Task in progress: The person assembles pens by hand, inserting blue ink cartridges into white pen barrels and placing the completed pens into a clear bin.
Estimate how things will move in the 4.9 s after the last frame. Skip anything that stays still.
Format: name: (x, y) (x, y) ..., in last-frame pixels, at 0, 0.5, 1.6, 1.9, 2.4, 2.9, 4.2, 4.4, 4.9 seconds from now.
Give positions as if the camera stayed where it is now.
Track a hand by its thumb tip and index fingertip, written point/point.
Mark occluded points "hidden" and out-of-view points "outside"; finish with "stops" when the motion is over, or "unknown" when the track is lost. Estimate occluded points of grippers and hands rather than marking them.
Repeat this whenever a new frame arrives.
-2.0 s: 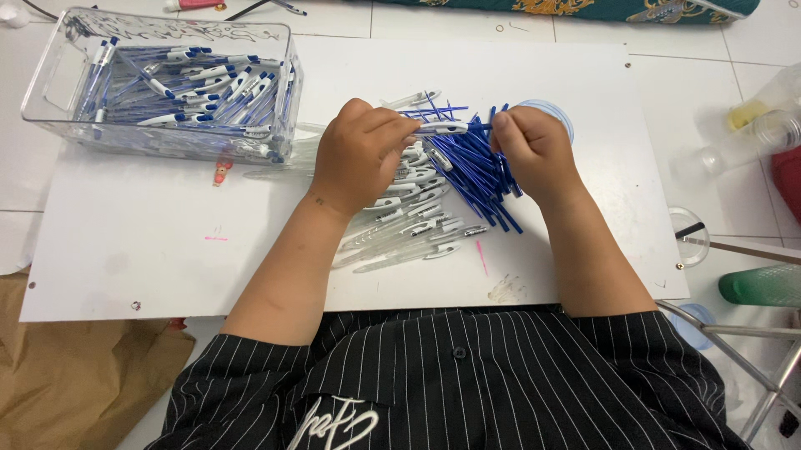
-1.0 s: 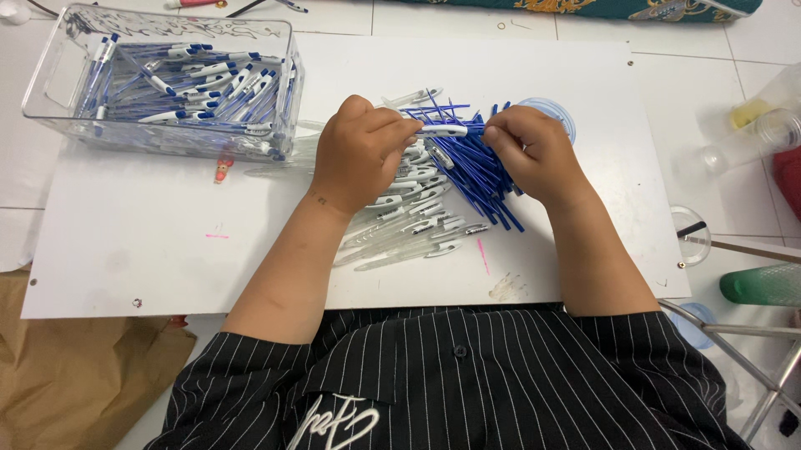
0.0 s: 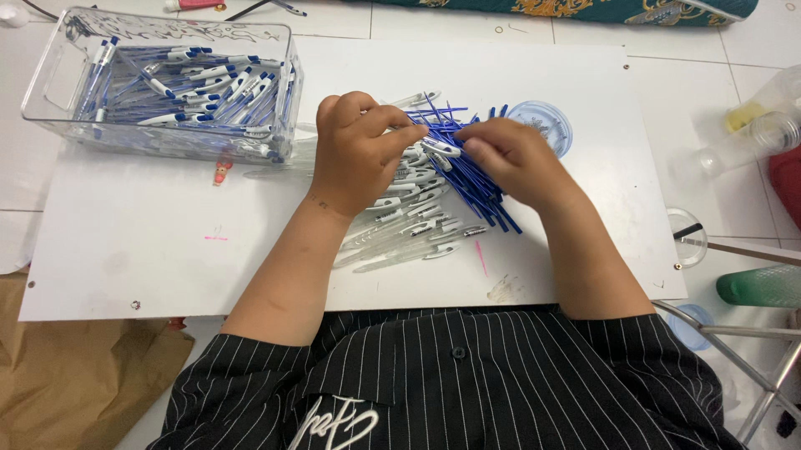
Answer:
clear pen barrel with white clip: (428, 143) (417, 127) (419, 145) (437, 168) (423, 163) (422, 163) hidden hidden hidden
clear pen barrel with white clip: hidden hidden hidden hidden hidden hidden (407, 107) (426, 146) (434, 151)
left hand: (405, 130)/(420, 134) (390, 116)/(401, 122) (405, 135)/(411, 138) (432, 158)/(432, 154) (421, 164)/(407, 144) (224, 109)/(239, 78) (393, 123)/(402, 88) (402, 155)/(425, 122) (406, 164)/(428, 145)
right hand: (468, 137)/(458, 131) (473, 151)/(465, 138) (466, 152)/(466, 134) (450, 158)/(446, 150) (536, 131)/(535, 115) (554, 117)/(549, 115) (490, 129)/(489, 113) (473, 141)/(463, 130) (471, 140)/(466, 149)

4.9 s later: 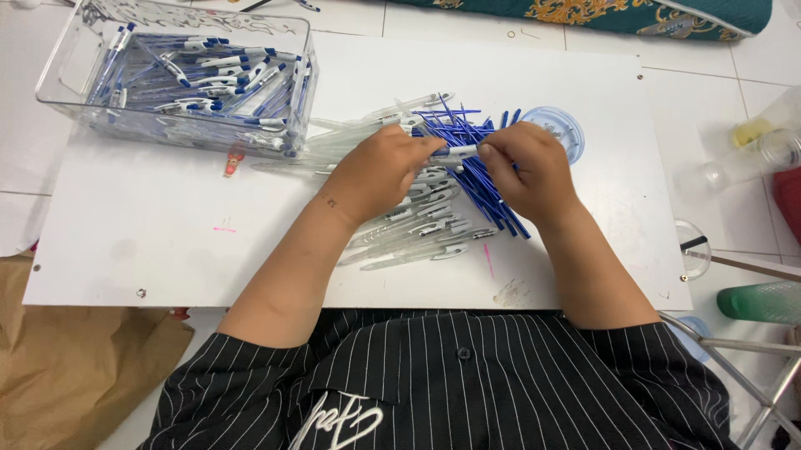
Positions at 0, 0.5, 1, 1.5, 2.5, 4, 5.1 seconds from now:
clear pen barrel with white clip: (448, 151) (440, 145) (438, 144) (440, 148) (433, 138) (408, 119) (437, 140)
blue ink cartridge: hidden (486, 144) (482, 141) (487, 143) (501, 129) (475, 130) hidden
left hand: (420, 163)/(442, 145) (419, 150)/(437, 138) (415, 153)/(429, 138) (420, 155)/(425, 143) (409, 146)/(418, 134) (384, 115)/(404, 110) (406, 133)/(427, 132)
right hand: (486, 141)/(481, 150) (506, 128)/(504, 155) (498, 131)/(496, 139) (506, 123)/(500, 162) (548, 104)/(531, 141) (512, 143)/(507, 131) (462, 162)/(465, 152)

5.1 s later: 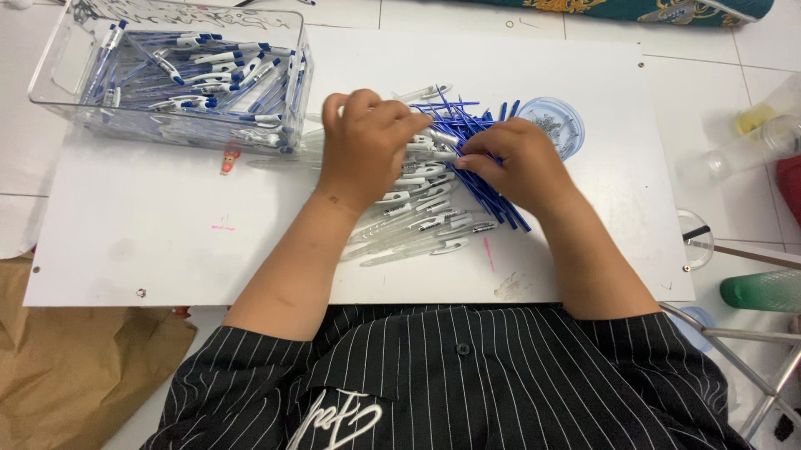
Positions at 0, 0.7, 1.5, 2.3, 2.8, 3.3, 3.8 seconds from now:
clear pen barrel with white clip: (433, 135) (403, 142) hidden hidden hidden hidden hidden
clear pen barrel with white clip: hidden hidden hidden (340, 44) (451, 132) (453, 134) (446, 133)
left hand: (402, 128)/(423, 127) (384, 149)/(394, 138) (244, 99)/(239, 90) (326, 65)/(317, 54) (437, 142)/(441, 127) (437, 143)/(439, 140) (429, 140)/(433, 138)
right hand: (459, 156)/(461, 146) (472, 196)/(464, 189) (559, 123)/(553, 126) (556, 95)/(551, 90) (502, 124)/(500, 118) (504, 106)/(499, 141) (521, 99)/(514, 144)

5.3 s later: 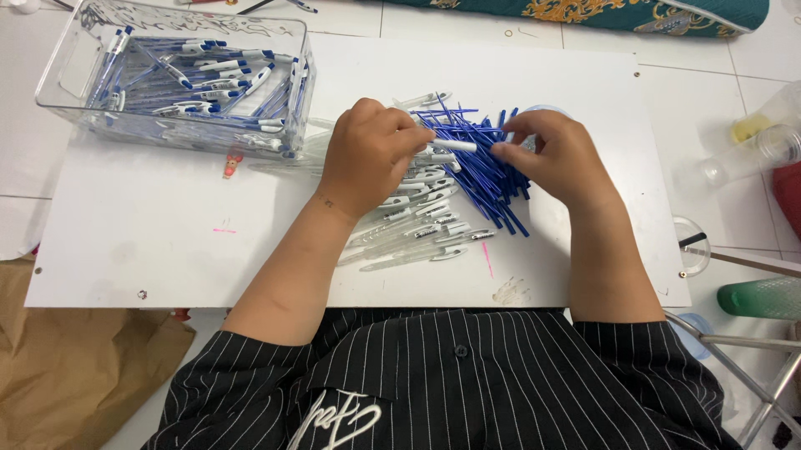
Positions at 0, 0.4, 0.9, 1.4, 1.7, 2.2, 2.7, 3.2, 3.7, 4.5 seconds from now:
clear pen barrel with white clip: (442, 144) (447, 149) (445, 144) (447, 154) (443, 149) (433, 137) (405, 113) (427, 127) (416, 133) hidden
blue ink cartridge: hidden hidden hidden hidden hidden (467, 148) (478, 129) hidden hidden hidden
left hand: (419, 138)/(426, 139) (424, 136)/(434, 144) (414, 136)/(434, 134) (431, 142)/(442, 147) (428, 140)/(433, 142) (413, 129)/(420, 131) (374, 105)/(392, 105) (402, 120)/(411, 120) (397, 135)/(399, 132) (258, 71)/(244, 51)
right hand: (502, 146)/(505, 128) (476, 162)/(469, 149) (474, 162)/(467, 150) (464, 164)/(459, 150) (465, 161)/(461, 150) (476, 154)/(472, 145) (521, 146)/(516, 138) (497, 160)/(496, 128) (546, 126)/(545, 112) (562, 119)/(561, 119)

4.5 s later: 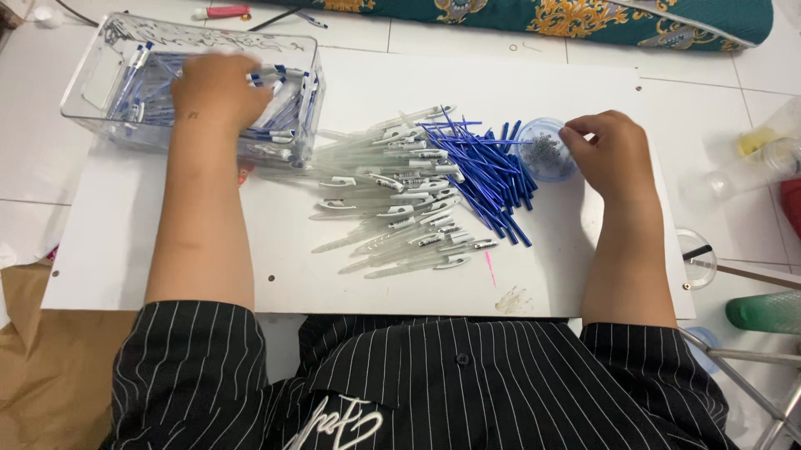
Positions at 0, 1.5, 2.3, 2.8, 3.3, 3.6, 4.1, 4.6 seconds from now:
left hand: (271, 84)/(258, 65) (448, 154)/(453, 139) (436, 158)/(445, 142) (438, 159)/(449, 138) (439, 159)/(446, 142) (434, 161)/(445, 144) (430, 148)/(436, 132) (431, 151)/(445, 144)
right hand: (565, 131)/(564, 130) (497, 139)/(490, 131) (519, 122)/(510, 159) (502, 132)/(496, 148) (504, 139)/(501, 135) (503, 147)/(497, 138) (523, 137)/(521, 126) (504, 150)/(503, 135)

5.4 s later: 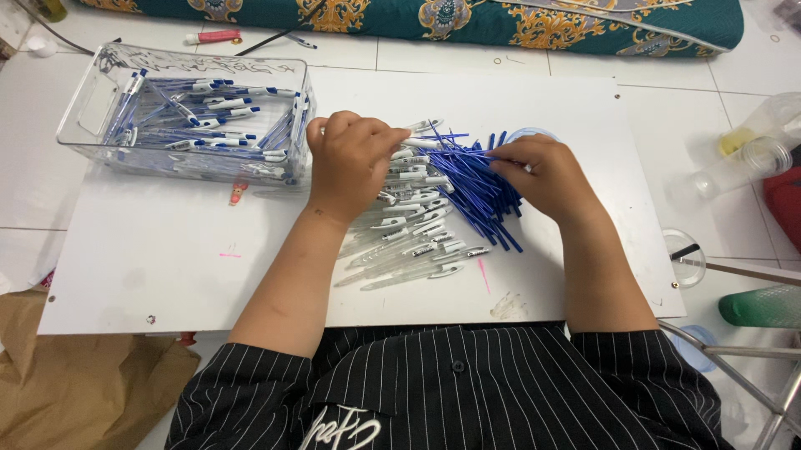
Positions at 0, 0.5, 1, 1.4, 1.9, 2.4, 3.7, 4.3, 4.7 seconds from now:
clear pen barrel with white clip: (414, 143) (434, 168) (418, 156) (434, 181) (400, 162) hidden hidden hidden hidden
clear pen barrel with white clip: hidden hidden hidden hidden hidden hidden (394, 105) (412, 136) (397, 126)
left hand: (393, 140)/(404, 140) (435, 181)/(436, 148) (407, 158)/(415, 159) (437, 188)/(434, 175) (389, 170)/(386, 150) (312, 89)/(312, 88) (391, 99)/(388, 99) (423, 134)/(425, 128) (401, 123)/(402, 118)
right hand: (494, 163)/(488, 148) (477, 167)/(474, 155) (476, 177)/(475, 155) (465, 167)/(461, 161) (541, 156)/(537, 144) (558, 142)/(558, 134) (450, 161)/(444, 147) (482, 146)/(472, 155) (497, 132)/(476, 162)

